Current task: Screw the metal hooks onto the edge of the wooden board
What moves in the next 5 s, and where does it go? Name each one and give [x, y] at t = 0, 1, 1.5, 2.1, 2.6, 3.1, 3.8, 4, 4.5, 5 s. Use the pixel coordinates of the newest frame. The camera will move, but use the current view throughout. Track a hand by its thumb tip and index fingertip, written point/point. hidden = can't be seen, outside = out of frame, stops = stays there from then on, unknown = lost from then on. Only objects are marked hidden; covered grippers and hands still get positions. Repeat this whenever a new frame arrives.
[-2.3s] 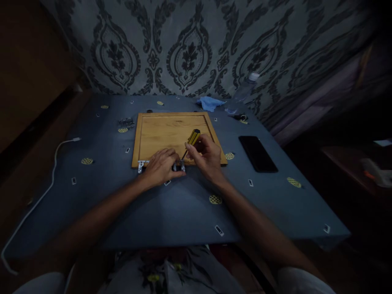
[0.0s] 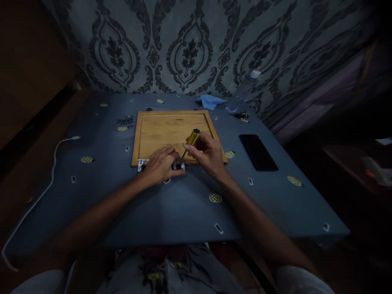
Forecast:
yellow and black screwdriver: [190, 143] [199, 139] [194, 142] [190, 142] [189, 141] [194, 140] [191, 141] [190, 141] [190, 142] [195, 140]
right hand: [180, 144]/[189, 145] [188, 137]/[198, 142] [183, 140]/[197, 145] [182, 143]/[185, 141] [182, 144]/[185, 142] [186, 140]/[195, 142] [182, 142]/[192, 144] [181, 143]/[187, 143] [181, 145]/[187, 143] [184, 141]/[197, 145]

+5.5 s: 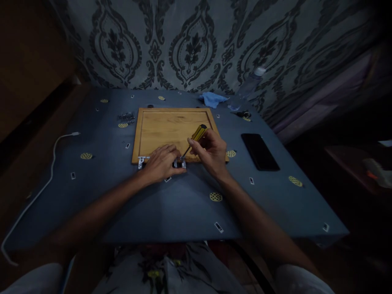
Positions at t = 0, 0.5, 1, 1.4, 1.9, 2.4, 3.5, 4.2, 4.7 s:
right hand: [184, 139]/[197, 144] [182, 145]/[187, 142] [182, 145]/[190, 143] [183, 142]/[192, 143] [185, 140]/[197, 143] [183, 142]/[192, 141] [187, 138]/[201, 142] [183, 142]/[197, 145] [183, 143]/[188, 141]

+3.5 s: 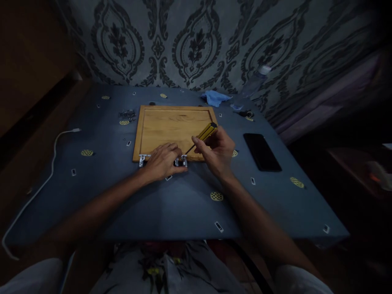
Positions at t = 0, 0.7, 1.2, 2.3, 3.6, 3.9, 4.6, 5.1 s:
yellow and black screwdriver: [202, 137] [196, 140] [193, 138] [199, 138] [194, 141] stops
right hand: [189, 137]/[203, 141] [185, 140]/[199, 144] [185, 141]/[190, 140] [189, 137]/[201, 144] [183, 141]/[196, 145] [184, 139]/[194, 144] [189, 137]/[201, 146] [184, 140]/[194, 143]

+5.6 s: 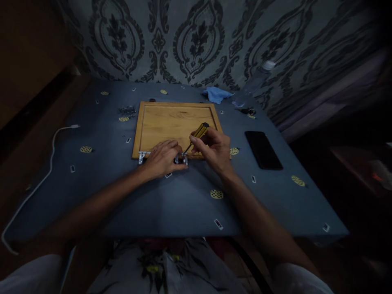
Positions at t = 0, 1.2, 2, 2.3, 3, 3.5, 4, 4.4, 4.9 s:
right hand: [186, 138]/[192, 140] [185, 137]/[198, 144] [185, 136]/[196, 141] [186, 138]/[187, 136] [192, 135]/[202, 143] [191, 134]/[202, 144] [190, 135]/[190, 132] [188, 135]/[195, 141] [194, 133]/[200, 139]

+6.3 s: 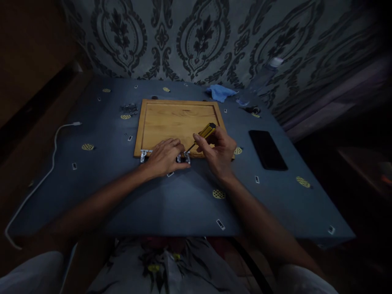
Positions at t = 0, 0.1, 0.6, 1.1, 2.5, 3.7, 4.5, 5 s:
right hand: [192, 134]/[204, 143] [196, 132]/[205, 141] [196, 132]/[204, 141] [192, 133]/[203, 142] [197, 130]/[204, 138] [189, 135]/[196, 140] [196, 132]/[201, 138] [192, 134]/[200, 141]

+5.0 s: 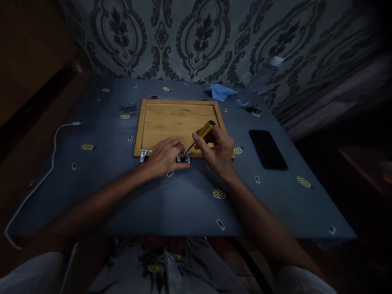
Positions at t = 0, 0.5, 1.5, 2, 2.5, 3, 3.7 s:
yellow and black screwdriver: [201, 136] [200, 137] [200, 137] [200, 137] [212, 135] [218, 149] [218, 152]
right hand: [192, 134]/[200, 141] [186, 137]/[200, 141] [189, 135]/[195, 137] [189, 137]/[193, 136] [207, 130]/[208, 131] [216, 144]/[215, 144] [212, 151]/[212, 148]

